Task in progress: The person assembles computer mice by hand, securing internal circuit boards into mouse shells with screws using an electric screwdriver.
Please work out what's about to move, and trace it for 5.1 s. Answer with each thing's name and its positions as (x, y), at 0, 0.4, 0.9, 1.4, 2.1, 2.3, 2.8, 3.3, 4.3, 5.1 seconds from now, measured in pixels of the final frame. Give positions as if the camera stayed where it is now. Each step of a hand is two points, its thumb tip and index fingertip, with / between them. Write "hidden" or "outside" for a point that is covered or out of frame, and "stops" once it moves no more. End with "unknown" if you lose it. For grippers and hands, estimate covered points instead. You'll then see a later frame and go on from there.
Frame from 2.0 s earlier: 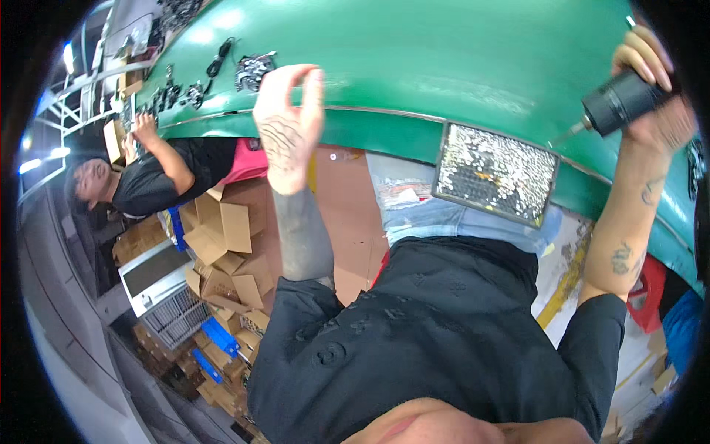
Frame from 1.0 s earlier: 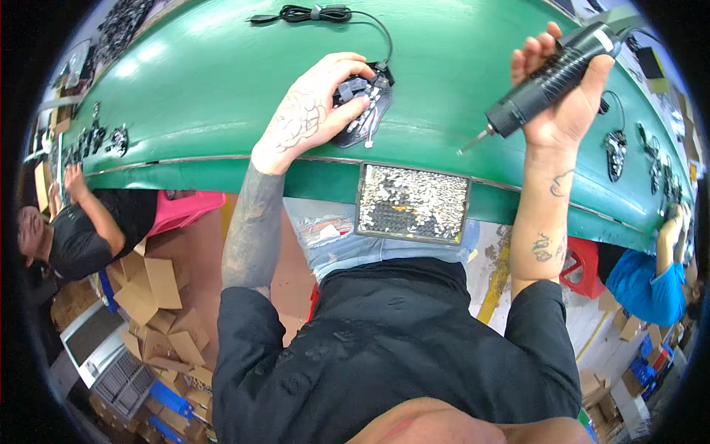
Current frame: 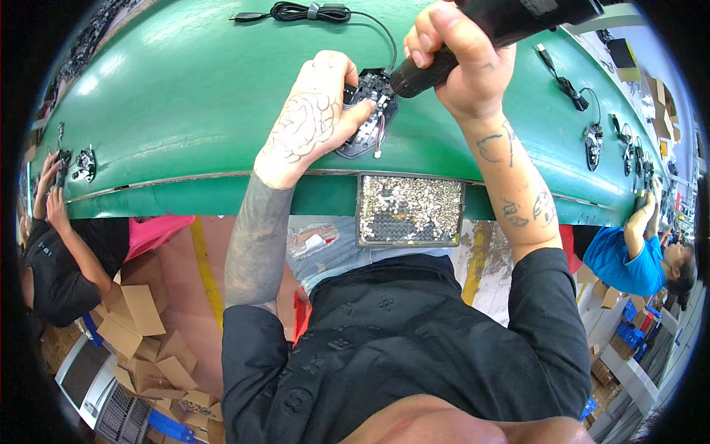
black electric screwdriver: (488, 24) (454, 26) (544, 76) (522, 92) (530, 106) (534, 108) (542, 100) (562, 84) (538, 51) (574, 64)
open black wired mouse with circuit board: (369, 111) (369, 112) (380, 107) (380, 107) (380, 107) (380, 107) (380, 107) (407, 109) (419, 114) (431, 113)
left hand: (366, 105)/(352, 78) (368, 105)/(351, 79) (374, 113)/(349, 71) (397, 225)/(401, 214) (400, 217)/(401, 202) (403, 207)/(409, 188) (408, 193)/(414, 175) (396, 125)/(399, 90) (409, 127)/(398, 98) (420, 126)/(418, 100)
right hand: (437, 17)/outside (399, 20)/outside (591, 57)/(544, 14) (592, 68)/(528, 35) (596, 103)/(527, 63) (606, 118)/(543, 67) (602, 113)/(535, 61) (617, 102)/(565, 36) (506, 35)/(493, 8) (634, 53)/(591, 9)

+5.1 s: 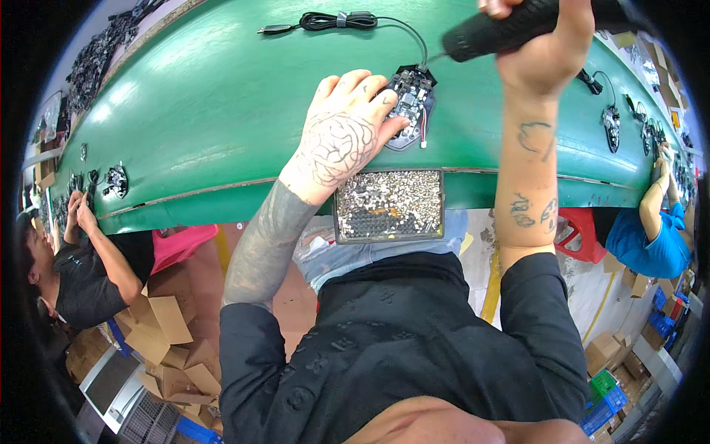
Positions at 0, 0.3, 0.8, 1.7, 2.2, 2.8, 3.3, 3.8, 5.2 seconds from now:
black electric screwdriver: (527, 20) (462, 14) (494, 44) (494, 44) (494, 44) (494, 44) (494, 44) (494, 44) (509, 40)
open black wired mouse with circuit board: (407, 108) (404, 105) (371, 93) (376, 95) (377, 94) (403, 97) (399, 101) (397, 97) (422, 46)
left hand: (399, 122)/(392, 97) (400, 140)/(398, 109) (373, 113)/(361, 89) (390, 106)/(382, 72) (397, 103)/(390, 73) (400, 106)/(392, 71) (381, 110)/(378, 77) (404, 124)/(396, 78) (395, 188)/(394, 164)
right hand: outside (464, 28)/(482, 6) (409, 116)/(415, 102) (408, 66)/(403, 66) (439, 89)/(432, 76) (420, 69)/(411, 72) (397, 78)/(401, 82) (419, 79)/(425, 82) (490, 44)/(520, 35)

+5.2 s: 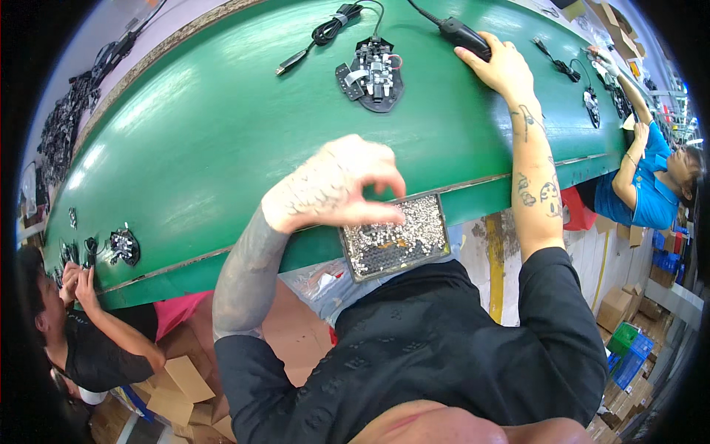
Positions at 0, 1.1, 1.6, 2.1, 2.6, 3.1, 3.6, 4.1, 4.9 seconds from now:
black electric screwdriver: (472, 42) (466, 99) (475, 108) (517, 99) (512, 60) (524, 59) (506, 70) (489, 77) (497, 80)
open black wired mouse with circuit board: (124, 246) (124, 246) (124, 246) (124, 246) (124, 246) (124, 246) (124, 246) (124, 246) (147, 235)
left hand: (396, 217)/(392, 194) (401, 233)/(407, 224) (399, 207)/(394, 183) (421, 237)/(417, 216) (425, 153)/(420, 138) (437, 135)/(434, 125) (417, 150)/(423, 133) (409, 153)/(412, 133) (137, 223)/(124, 232)
right hand: (455, 51)/(482, 35) (512, 32)/(434, 13) (548, 59)/(470, 17) (594, 80)/(516, 29) (573, 28)/outside (563, 39)/(509, 5) (570, 64)/(502, 10) (526, 39)/(471, 14) (553, 43)/(475, 17)

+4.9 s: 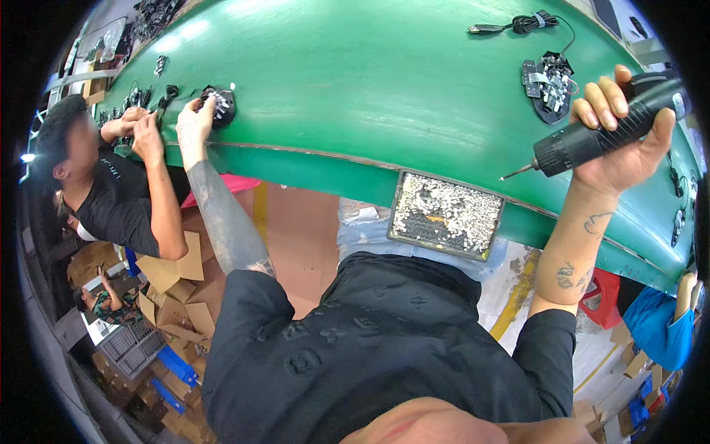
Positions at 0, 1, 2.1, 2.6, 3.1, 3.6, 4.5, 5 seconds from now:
black electric screwdriver: (610, 128) (575, 70) hidden hidden (543, 133) (540, 137) (582, 128) (581, 118)
open black wired mouse with circuit board: (220, 107) (448, 112) (455, 101) (463, 101) stops
left hand: (215, 93)/(199, 96) (439, 97)/(460, 71) (462, 83)/(474, 39) (436, 218)/(442, 206) (438, 221)/(450, 208) (437, 235)/(447, 217) (483, 162)/(480, 143) (479, 154)/(478, 139)
right hand: (670, 129)/(613, 62) (643, 75)/(566, 2) unknown

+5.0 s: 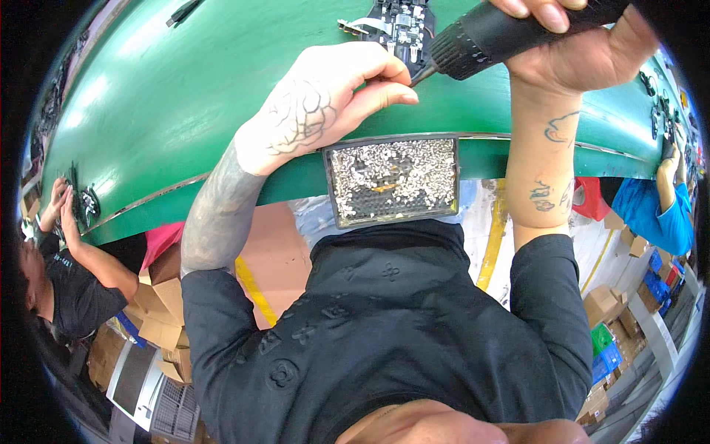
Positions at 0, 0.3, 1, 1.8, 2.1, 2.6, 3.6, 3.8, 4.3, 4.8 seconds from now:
black electric screwdriver: (521, 22) (520, 20) outside outside outside outside (591, 17) (596, 22) (591, 17) (603, 19)
open black wired mouse with circuit board: (401, 30) (401, 30) (414, 33) (422, 37) (430, 38) (436, 37) (433, 55) stops
left hand: (405, 99)/(398, 82) (401, 89)/(398, 68) (395, 72)/(399, 47) (396, 74)/(407, 47) (404, 78)/(417, 50) (416, 78)/(426, 54) (395, 49)/(394, 33) (396, 49)/(405, 5) (395, 50)/(419, 0) (412, 55)/(413, 9)

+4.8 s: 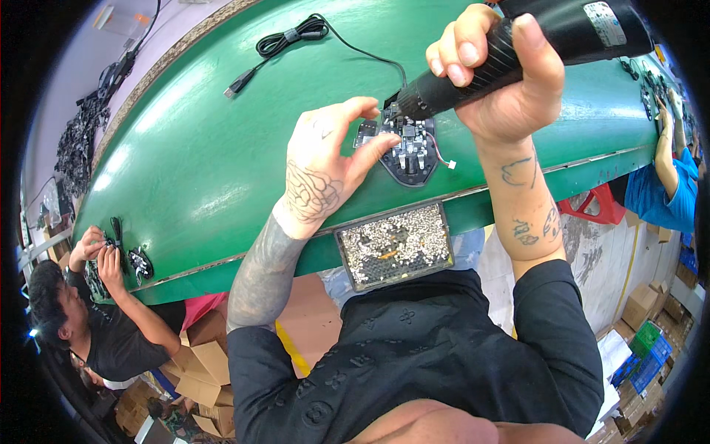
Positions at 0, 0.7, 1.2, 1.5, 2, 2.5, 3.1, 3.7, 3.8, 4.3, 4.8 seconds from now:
black electric screwdriver: (521, 50) (491, 36) (462, 29) (455, 36) (509, 60) (439, 39) stops
open black wired mouse with circuit board: (408, 143) (419, 141) (423, 139) (432, 139) (399, 130) (376, 139) (393, 139) (401, 127) (402, 127) (411, 125) (432, 130)
left hand: (389, 137)/(377, 100) (395, 159)/(400, 133) (400, 159)/(407, 128) (411, 165)/(415, 127) (376, 141)/(364, 130) (381, 155)/(379, 106) (395, 150)/(388, 92) (407, 148)/(385, 84) (407, 149)/(386, 85) (415, 151)/(392, 86) (431, 155)/(414, 97)
right hand: (521, 28)/outside (423, 45)/(423, 5) (391, 62)/(399, 28) (386, 56)/(395, 35) outside (406, 159)/(414, 128) (408, 97)/(398, 86) (414, 98)/(411, 89) (411, 96)/(416, 83) (414, 96)/(419, 82) (431, 88)/(448, 79)

